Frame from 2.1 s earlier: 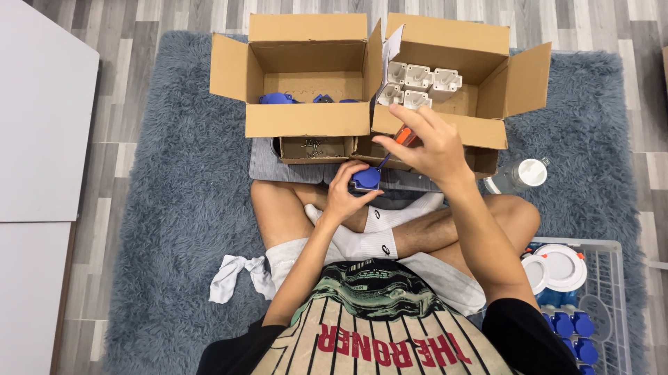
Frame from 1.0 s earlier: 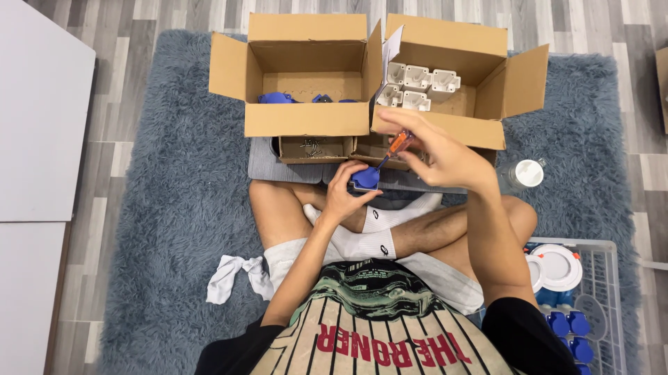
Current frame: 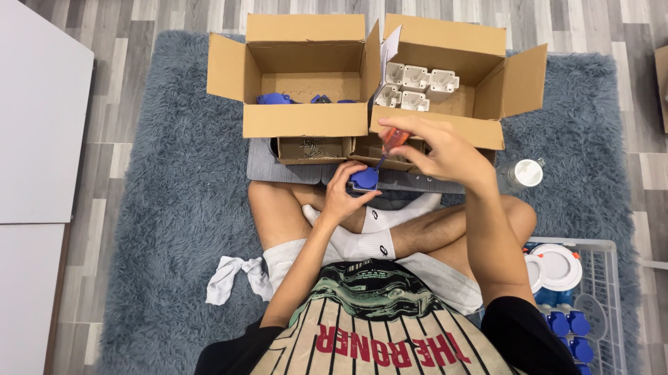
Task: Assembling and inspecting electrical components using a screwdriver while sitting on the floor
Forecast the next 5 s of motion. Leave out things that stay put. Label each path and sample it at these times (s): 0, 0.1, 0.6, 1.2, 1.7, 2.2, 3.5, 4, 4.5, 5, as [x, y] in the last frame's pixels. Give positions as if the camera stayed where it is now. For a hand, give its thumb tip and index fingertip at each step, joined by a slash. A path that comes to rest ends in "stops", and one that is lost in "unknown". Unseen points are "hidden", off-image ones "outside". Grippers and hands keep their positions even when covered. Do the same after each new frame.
orange-handled screwdriver: [390, 144] [391, 142] [392, 146] [390, 145] [390, 146] [391, 147] [369, 142] [416, 163] [424, 178] [427, 180]
small metal screw: hidden hidden hidden hidden hidden hidden hidden [328, 162] [343, 179] [345, 181]
left hand: [378, 192]/[365, 168] [378, 193]/[365, 169] [378, 193]/[365, 169] [378, 194]/[365, 169] [379, 195]/[365, 169] [378, 195]/[365, 170] [381, 196]/[362, 170] [361, 188]/[344, 168] [343, 188]/[344, 172] [343, 185]/[342, 179]
right hand: [393, 150]/[379, 122] [387, 149]/[380, 119] [391, 152]/[374, 124] [388, 151]/[376, 121] [377, 143]/[382, 115] [384, 153]/[383, 121] [366, 147]/[380, 132] [439, 161]/[466, 151] [455, 175]/[479, 165] [456, 179]/[483, 170]

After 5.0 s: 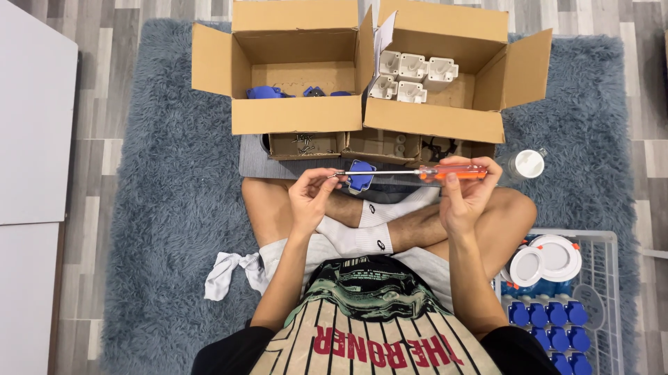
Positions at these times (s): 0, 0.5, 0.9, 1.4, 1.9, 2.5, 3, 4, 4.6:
orange-handled screwdriver: [422, 173] [421, 175] [421, 177] [422, 177] [444, 153] [406, 137] [396, 136] [389, 145] [391, 143]
small metal screw: [337, 174] [336, 174] [335, 175] [338, 174] [392, 165] hidden hidden hidden hidden
left hand: [335, 178]/[334, 172] [332, 175]/[333, 172] [330, 174]/[332, 171] [333, 175]/[334, 171] [380, 194]/[363, 163] [376, 182]/[366, 159] stops
right hand: [452, 172]/[479, 162] [450, 176]/[479, 169] [445, 179]/[475, 174] [448, 182]/[480, 178] [447, 152]/[492, 121] [410, 141]/[414, 104] [377, 138]/[388, 102] [393, 151]/[375, 121] [372, 139]/[377, 109]

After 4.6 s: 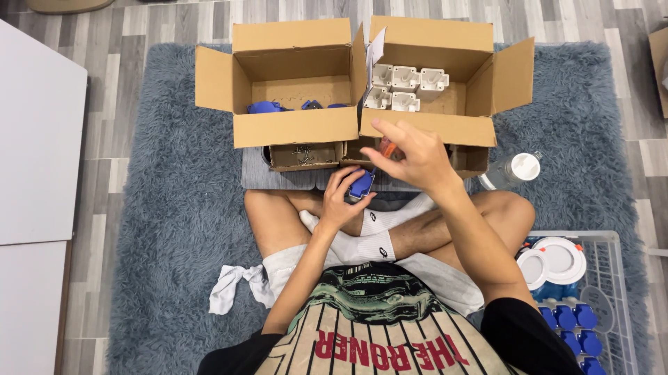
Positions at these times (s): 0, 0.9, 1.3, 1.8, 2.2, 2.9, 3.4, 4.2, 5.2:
right hand: [368, 149]/[370, 120] [377, 154]/[367, 127] [378, 153]/[374, 124] [389, 161]/[373, 131] [371, 153]/[372, 122] [371, 152]/[372, 122] [386, 164]/[373, 136] [383, 162]/[372, 137] [372, 151]/[380, 123]

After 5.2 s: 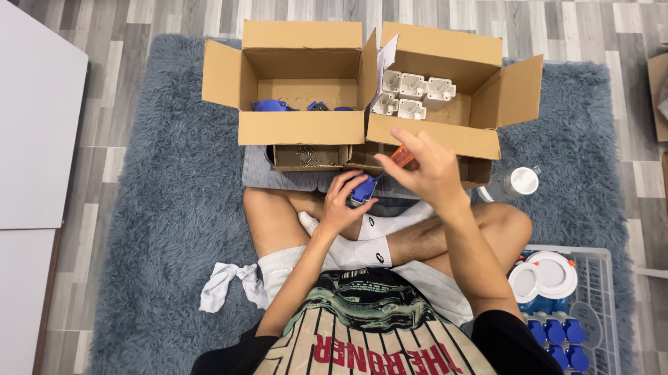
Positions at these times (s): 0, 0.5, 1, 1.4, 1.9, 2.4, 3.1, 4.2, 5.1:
orange-handled screwdriver: [398, 158] [393, 160] [392, 165] [390, 157] [370, 152] [371, 156] [417, 197] [425, 206] [443, 195]
small metal screw: hidden hidden hidden hidden hidden hidden [333, 186] [344, 196] [366, 213]
left hand: [376, 199]/[367, 177] [375, 199]/[366, 177] [375, 199]/[367, 177] [376, 200]/[367, 178] [377, 201]/[370, 177] [377, 205]/[367, 178] [335, 191]/[332, 179] [340, 198]/[335, 197] [344, 193]/[348, 187]
right hand: [380, 156]/[391, 128] [387, 167]/[385, 140] [395, 169]/[384, 141] [376, 157]/[387, 125] [369, 154]/[388, 136] [365, 159]/[378, 147] [441, 201]/[465, 194] [455, 208]/[476, 200] [458, 197]/[500, 173]

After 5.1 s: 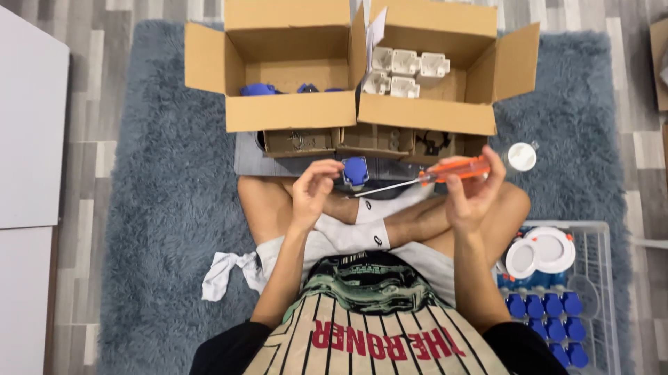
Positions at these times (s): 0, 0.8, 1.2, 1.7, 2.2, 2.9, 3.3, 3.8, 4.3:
orange-handled screwdriver: [433, 175] [415, 148] [397, 160] [383, 169] [391, 158] [395, 155] [381, 156] [378, 154] [371, 171]
small metal screw: [356, 196] [372, 172] hidden hidden hidden hidden hidden hidden hidden
left hand: [333, 177]/[337, 170] [371, 185]/[356, 159] [371, 182]/[355, 160] [369, 181]/[354, 160] [370, 177]/[355, 157] [373, 174]/[358, 153] [369, 173]/[355, 153] [368, 173]/[354, 153] [364, 170]/[350, 150]
right hand: [448, 176]/[490, 150] [416, 152]/[439, 119] [403, 167]/[403, 143] [393, 173]/[385, 159] [400, 162]/[402, 142] [376, 150]/[390, 129] [379, 167]/[368, 127] [365, 152]/[368, 123] [373, 176]/[353, 142]

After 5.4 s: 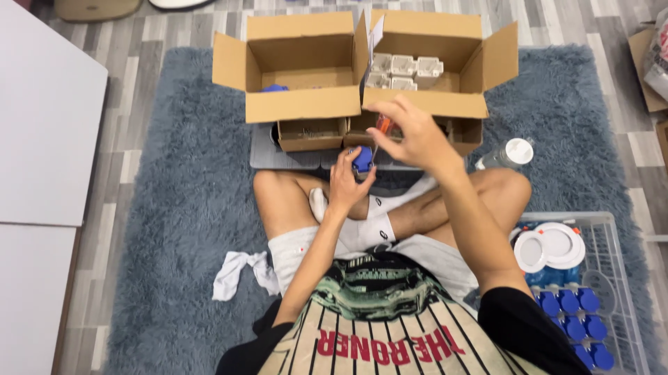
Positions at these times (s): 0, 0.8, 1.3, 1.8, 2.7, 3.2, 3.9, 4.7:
orange-handled screwdriver: [382, 128] [387, 128] [383, 129] [385, 129] [387, 129] [384, 130] [412, 150] [410, 227]
blue-capped white socket: [362, 160] [362, 162] [362, 160] [362, 159] [361, 159] [362, 159] [362, 160] [363, 179]
left hand: [376, 170]/[360, 148] [376, 172]/[360, 148] [375, 171]/[359, 148] [375, 172]/[359, 147] [374, 171]/[359, 146] [375, 171]/[359, 147] [374, 171]/[359, 147] [377, 199]/[362, 160]
right hand: [370, 131]/[368, 105] [369, 122]/[374, 98] [376, 136]/[369, 110] [389, 132]/[368, 101] [381, 139]/[373, 110] [387, 138]/[369, 107] [395, 157]/[401, 120] [405, 218]/[404, 206]

